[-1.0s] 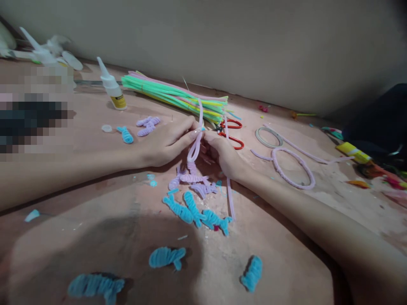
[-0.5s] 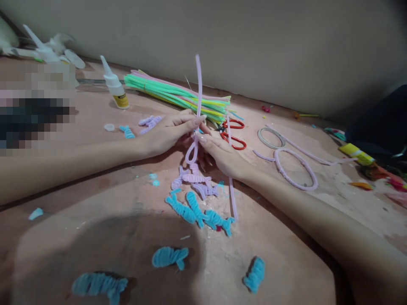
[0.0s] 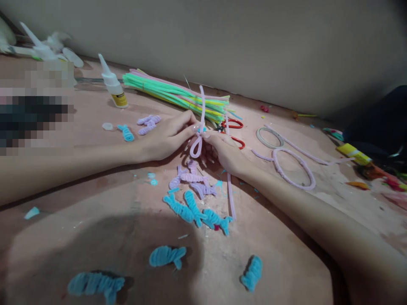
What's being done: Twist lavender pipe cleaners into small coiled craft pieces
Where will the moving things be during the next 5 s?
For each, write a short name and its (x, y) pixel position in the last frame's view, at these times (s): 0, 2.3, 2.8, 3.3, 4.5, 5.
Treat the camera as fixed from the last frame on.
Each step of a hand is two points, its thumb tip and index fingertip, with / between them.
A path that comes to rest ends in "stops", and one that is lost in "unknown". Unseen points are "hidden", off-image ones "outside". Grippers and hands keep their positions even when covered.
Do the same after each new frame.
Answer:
left hand: (201, 126)/(195, 132) (208, 123)/(200, 131) (208, 141)/(203, 145) (209, 144)/(203, 150) (216, 152)/(201, 157) (210, 150)/(202, 156)
right hand: (198, 132)/(199, 153) (199, 127)/(201, 129) (200, 124)/(204, 139) (204, 121)/(209, 144) (204, 129)/(209, 146) (205, 122)/(208, 143)

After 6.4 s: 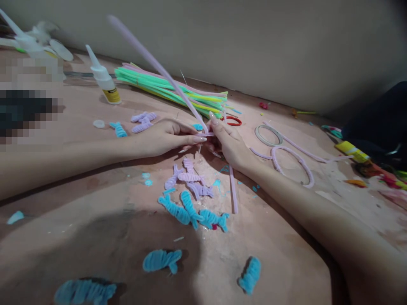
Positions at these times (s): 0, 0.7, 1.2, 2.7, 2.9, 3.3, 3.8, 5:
lavender pipe cleaner with looped end: (203, 128) (195, 126) (195, 127) (198, 124) (199, 126) (200, 126) (199, 131) (189, 124)
left hand: (210, 141)/(199, 154) (203, 106)/(191, 119) unknown
right hand: (209, 111)/(208, 137) (201, 123)/(209, 141) (203, 118)/(206, 141) (204, 112)/(203, 137) (201, 115)/(203, 138) (199, 115)/(204, 142) (195, 118)/(203, 141) (193, 121)/(196, 141)

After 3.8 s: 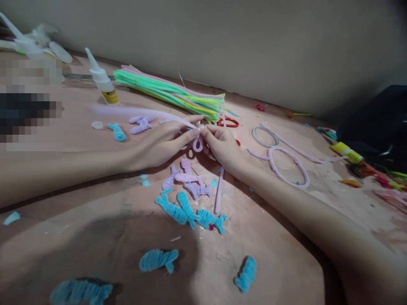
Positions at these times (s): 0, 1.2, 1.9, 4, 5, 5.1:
lavender pipe cleaner with looped end: (196, 132) (186, 126) (199, 142) (192, 124) (191, 131) (193, 131)
left hand: (205, 130)/(206, 138) (196, 119)/(184, 136) (196, 116)/(187, 130) unknown
right hand: (193, 120)/(200, 142) (190, 123)/(193, 142) (191, 126)/(190, 145) (194, 118)/(205, 141) stops

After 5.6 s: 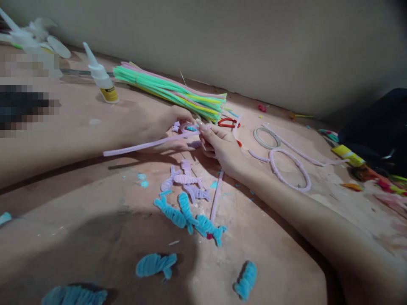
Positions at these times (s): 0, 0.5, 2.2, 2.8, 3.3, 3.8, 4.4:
right hand: (198, 119)/(206, 142) (197, 121)/(206, 141) (191, 130)/(200, 153) (197, 127)/(197, 153) (201, 120)/(205, 141) (188, 137)/(196, 157) (191, 129)/(195, 150)

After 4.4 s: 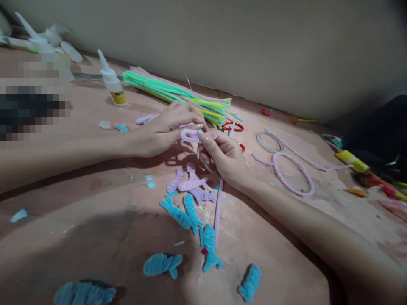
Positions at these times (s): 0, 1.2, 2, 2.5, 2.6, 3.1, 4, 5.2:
lavender pipe cleaner with looped end: (191, 136) (203, 140) (202, 149) (201, 149) (202, 149) (200, 143) (198, 143) (199, 157)
left hand: (200, 130)/(203, 125) (204, 142)/(190, 153) (207, 156)/(181, 168) (205, 157)/(181, 171) (205, 155)/(182, 170) (203, 149)/(184, 163) (207, 153)/(200, 156) (195, 159)/(191, 158)
right hand: (198, 133)/(201, 153) (208, 128)/(212, 146) (199, 139)/(209, 152) (195, 140)/(207, 155) (196, 139)/(208, 153) (197, 135)/(209, 149) (199, 133)/(207, 148) (197, 144)/(205, 158)

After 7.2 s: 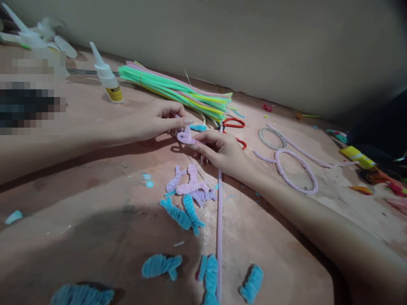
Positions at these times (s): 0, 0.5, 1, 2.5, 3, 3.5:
lavender pipe cleaner with looped end: (186, 136) (190, 129) (193, 128) (192, 130) (195, 142) (191, 135)
left hand: (195, 119)/(185, 127) (201, 133)/(196, 135) (193, 130)/(194, 129) (197, 114)/(184, 120) (184, 150)/(177, 151) unknown
right hand: (191, 144)/(187, 145) (201, 127)/(195, 127) (207, 119)/(200, 118) (199, 134)/(208, 148) (207, 126)/(213, 143) (205, 129)/(210, 145)

